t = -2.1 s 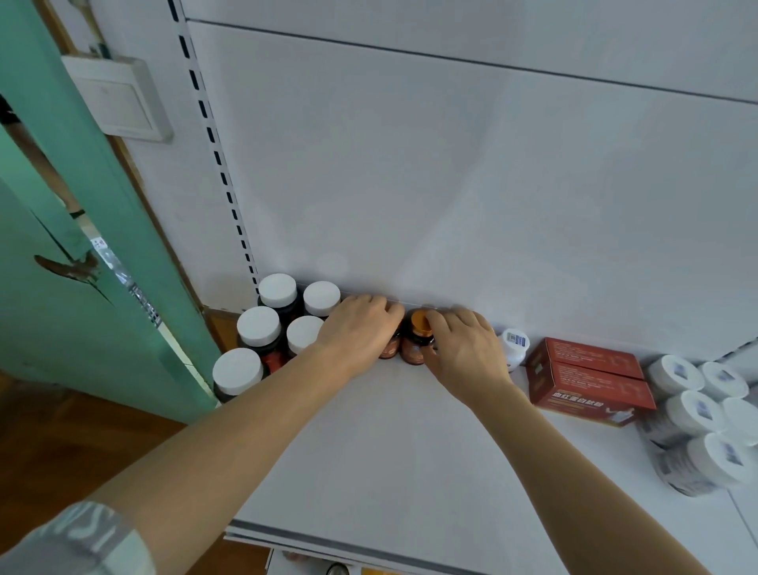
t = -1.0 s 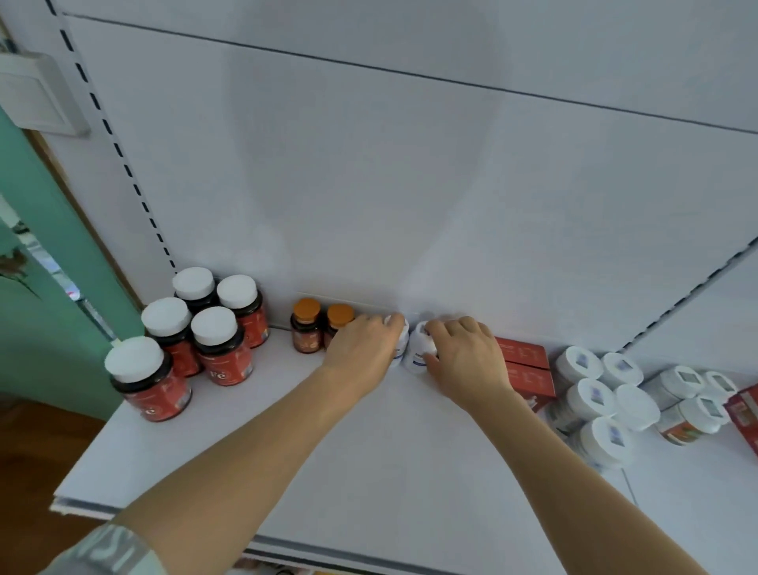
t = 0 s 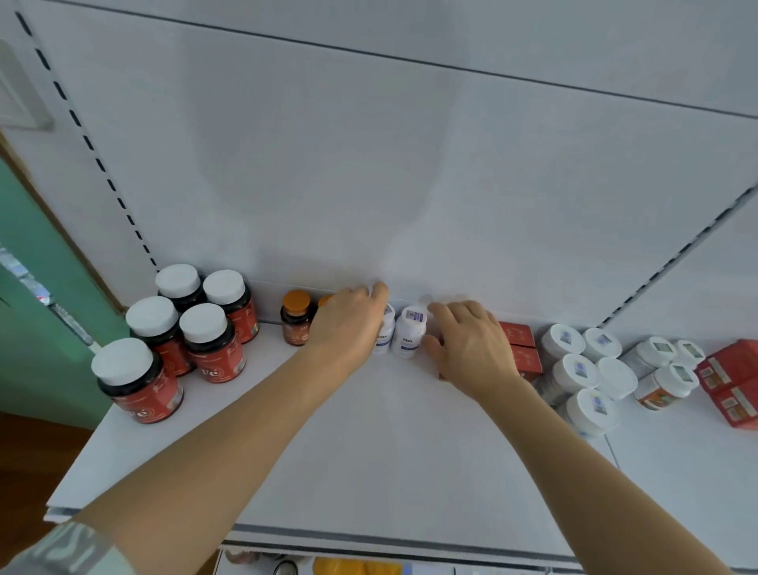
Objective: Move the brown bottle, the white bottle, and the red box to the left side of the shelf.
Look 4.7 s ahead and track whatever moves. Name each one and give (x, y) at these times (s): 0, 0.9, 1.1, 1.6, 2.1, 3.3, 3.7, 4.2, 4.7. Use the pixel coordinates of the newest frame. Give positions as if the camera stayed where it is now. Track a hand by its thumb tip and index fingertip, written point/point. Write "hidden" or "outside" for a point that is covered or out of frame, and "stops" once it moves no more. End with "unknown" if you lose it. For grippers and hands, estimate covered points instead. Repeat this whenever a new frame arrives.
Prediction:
dark red boxes: (516, 350) (487, 352) (483, 350) (482, 351) (491, 353) (476, 352) stops
left hand: (358, 331)/(366, 297) (476, 362)/(462, 329) (473, 362)/(457, 332) (472, 361)/(457, 332) (481, 359)/(463, 325) (584, 365)/(564, 337) (648, 434)/(598, 363) (607, 431)/(591, 367) (646, 432)/(617, 358)
right hand: (432, 341)/(438, 318) (522, 375)/(521, 344) (520, 372)/(518, 343) (517, 376)/(516, 341) (525, 370)/(527, 326) (618, 402)/(605, 350) (627, 412)/(621, 369) (618, 410)/(620, 378) (641, 408)/(645, 375)

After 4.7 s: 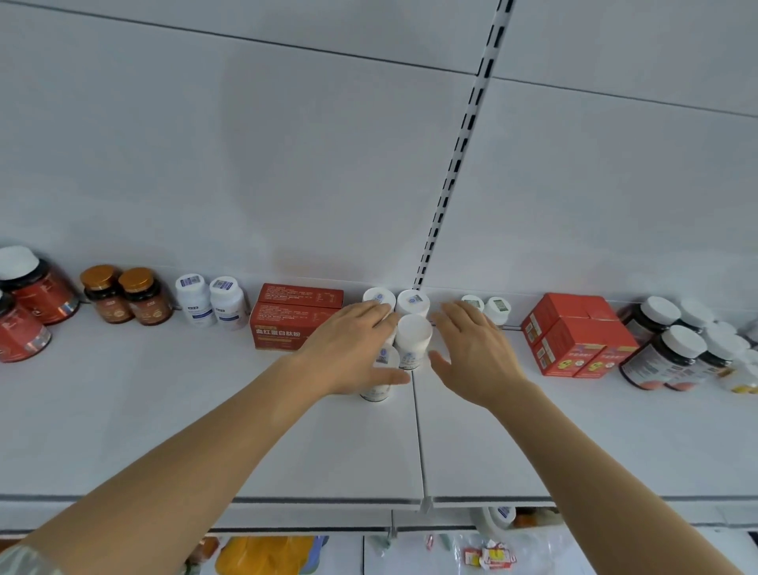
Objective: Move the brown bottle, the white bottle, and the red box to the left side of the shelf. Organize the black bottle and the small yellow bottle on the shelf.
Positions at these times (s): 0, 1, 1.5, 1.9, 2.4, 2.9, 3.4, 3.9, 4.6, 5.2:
bright red boxes: (578, 336) (578, 336) (578, 336) (578, 336) (578, 336) (573, 334) (566, 334) (572, 333) (560, 331) (560, 331)
left hand: (410, 372)/(402, 308) (485, 340)/(472, 303) (481, 342)/(470, 301) (485, 342)/(471, 304) (564, 334)/(542, 286) (592, 350)/(570, 294) (584, 348)/(568, 296) (601, 353)/(567, 291) (699, 355)/(680, 293) (676, 361)/(663, 298)
right hand: (435, 356)/(442, 325) (512, 319)/(505, 310) (510, 323)/(504, 312) (506, 325)/(502, 309) (589, 312)/(581, 302) (614, 354)/(609, 302) (598, 361)/(598, 306) (606, 357)/(608, 302) (737, 351)/(727, 300) (710, 367)/(704, 309)

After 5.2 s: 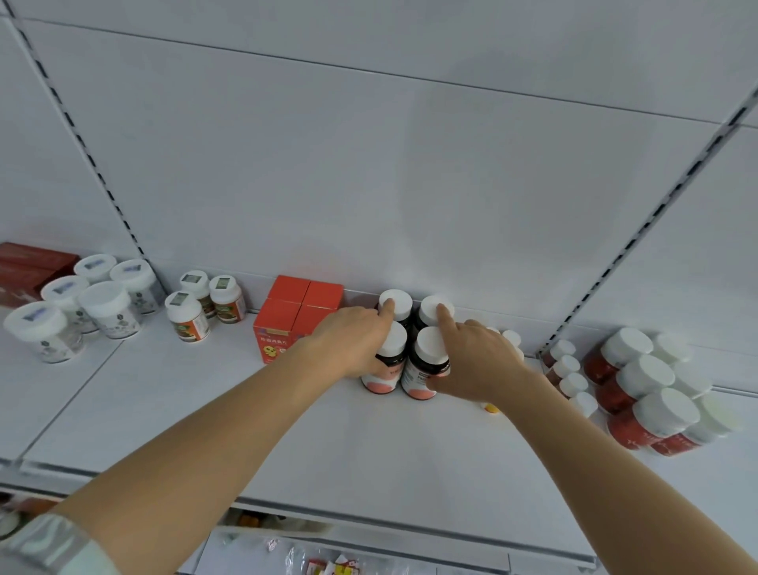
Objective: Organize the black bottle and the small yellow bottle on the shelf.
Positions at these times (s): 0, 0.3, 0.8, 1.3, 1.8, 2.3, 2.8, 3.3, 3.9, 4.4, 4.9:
small yellow-label bottles: (497, 373) (497, 373) (497, 373) (497, 373) (497, 373) (512, 370) (509, 370) (507, 369) (510, 363) (512, 365) (512, 370)
left hand: (388, 361)/(391, 290) (388, 363)/(389, 291) (425, 347)/(399, 274) (507, 389)/(495, 310) (533, 411)/(512, 346) (518, 408)/(502, 335) (513, 407)/(502, 337) (510, 405)/(500, 336) (531, 406)/(507, 363) (527, 402)/(513, 368) (507, 395)/(500, 373)
right hand: (428, 373)/(441, 308) (428, 374)/(440, 309) (434, 362)/(463, 295) (506, 381)/(527, 324) (531, 404)/(539, 346) (519, 406)/(528, 338) (516, 408)/(519, 344) (519, 406)/(520, 336) (560, 398)/(546, 361) (554, 398)/(551, 374) (535, 404)/(533, 379)

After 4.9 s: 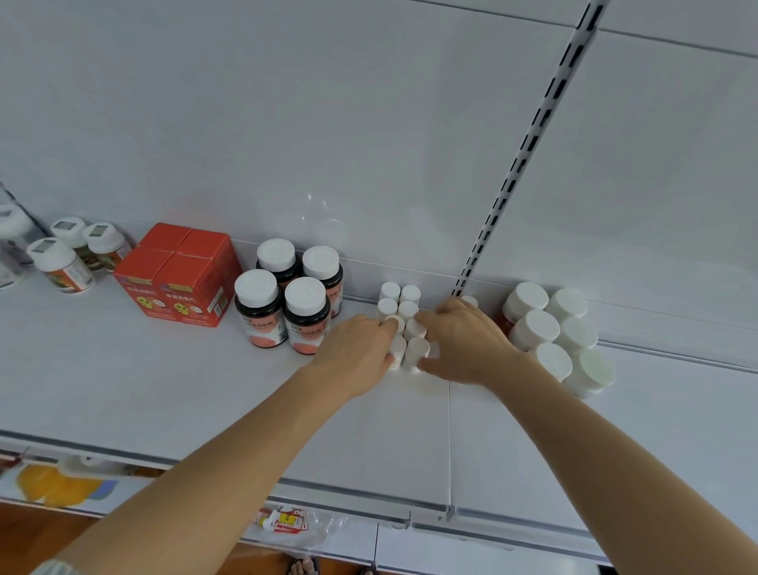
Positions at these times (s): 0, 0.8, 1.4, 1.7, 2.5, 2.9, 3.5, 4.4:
left hand: (391, 350)/(390, 328) (390, 355)/(387, 306) (382, 350)/(384, 298) (383, 350)/(382, 322) (377, 351)/(388, 317) (394, 364)/(385, 292) (394, 359)/(388, 293) (394, 366)/(389, 281)
right hand: (420, 360)/(426, 335) (402, 363)/(414, 322) (400, 360)/(411, 324) (402, 357)/(410, 327) (400, 358)/(412, 328) (398, 369)/(415, 308) (401, 366)/(411, 304) (400, 373)/(410, 291)

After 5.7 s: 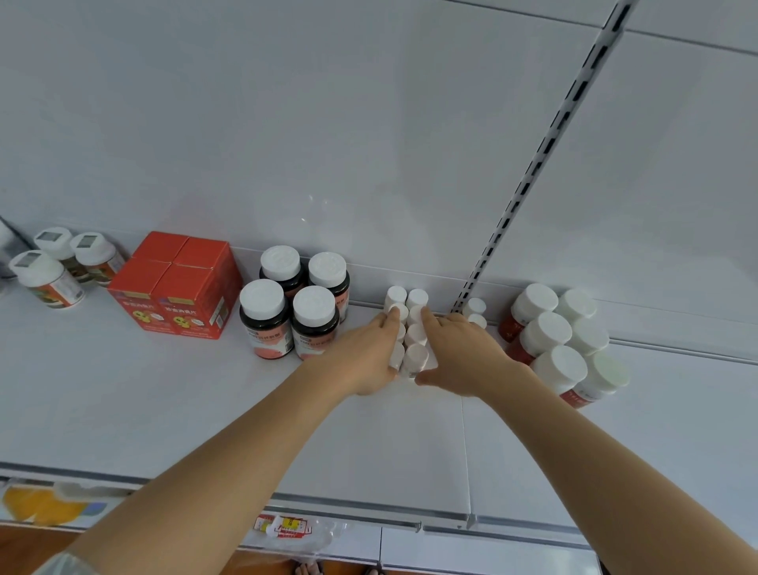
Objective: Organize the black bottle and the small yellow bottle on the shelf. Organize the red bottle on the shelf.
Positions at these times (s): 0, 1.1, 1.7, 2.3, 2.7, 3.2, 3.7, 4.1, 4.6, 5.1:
small yellow-label bottles: (409, 332) (406, 331) (397, 322) stops
small dark red bottles: (476, 314) (476, 314) (476, 314) (481, 342) stops
left hand: (396, 365)/(397, 301) (390, 362)/(392, 304) (469, 371)/(452, 312) (489, 380)/(465, 330) (487, 377)/(466, 336) (485, 371)/(467, 317) (485, 370)/(470, 321) (487, 372)/(471, 320) (481, 364)/(459, 348) (479, 371)/(457, 323)
right hand: (409, 375)/(422, 305) (405, 370)/(418, 329) (478, 372)/(489, 324) (494, 366)/(490, 339) (485, 372)/(491, 348) (479, 373)/(487, 344) (480, 375)/(489, 346) (480, 372)/(492, 346) (499, 357)/(496, 358) (482, 376)/(492, 342)

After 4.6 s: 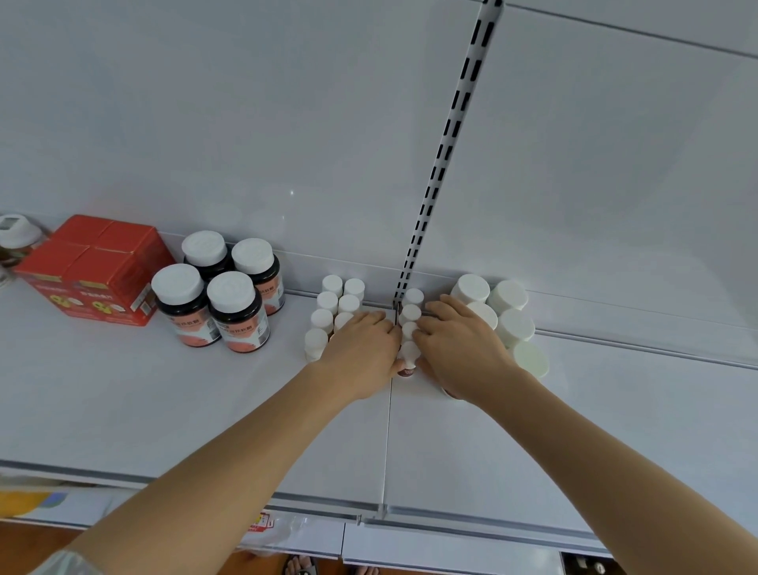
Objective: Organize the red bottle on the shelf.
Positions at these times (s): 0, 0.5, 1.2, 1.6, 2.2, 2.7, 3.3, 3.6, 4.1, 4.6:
small dark red bottles: (410, 333) (409, 331) (409, 331) (409, 331) (424, 325) (438, 318) stops
red bottles with white caps: (495, 328) (495, 328) (495, 328) (495, 328) (495, 328) (501, 344) stops
left hand: (411, 354)/(393, 339) (410, 362)/(394, 313) (415, 364)/(401, 310) (414, 366)/(401, 310) (470, 375)/(449, 284) (494, 391)/(481, 301) (502, 393)/(483, 296) (513, 392)/(484, 285) (503, 392)/(485, 288) (499, 394)/(489, 291)
right hand: (426, 347)/(428, 349) (409, 366)/(426, 333) (412, 366)/(423, 337) (415, 366)/(427, 339) (496, 339)/(504, 293) (512, 392)/(523, 310) (514, 393)/(529, 310) (527, 359)/(533, 286) (517, 402)/(521, 295) (514, 387)/(522, 303)

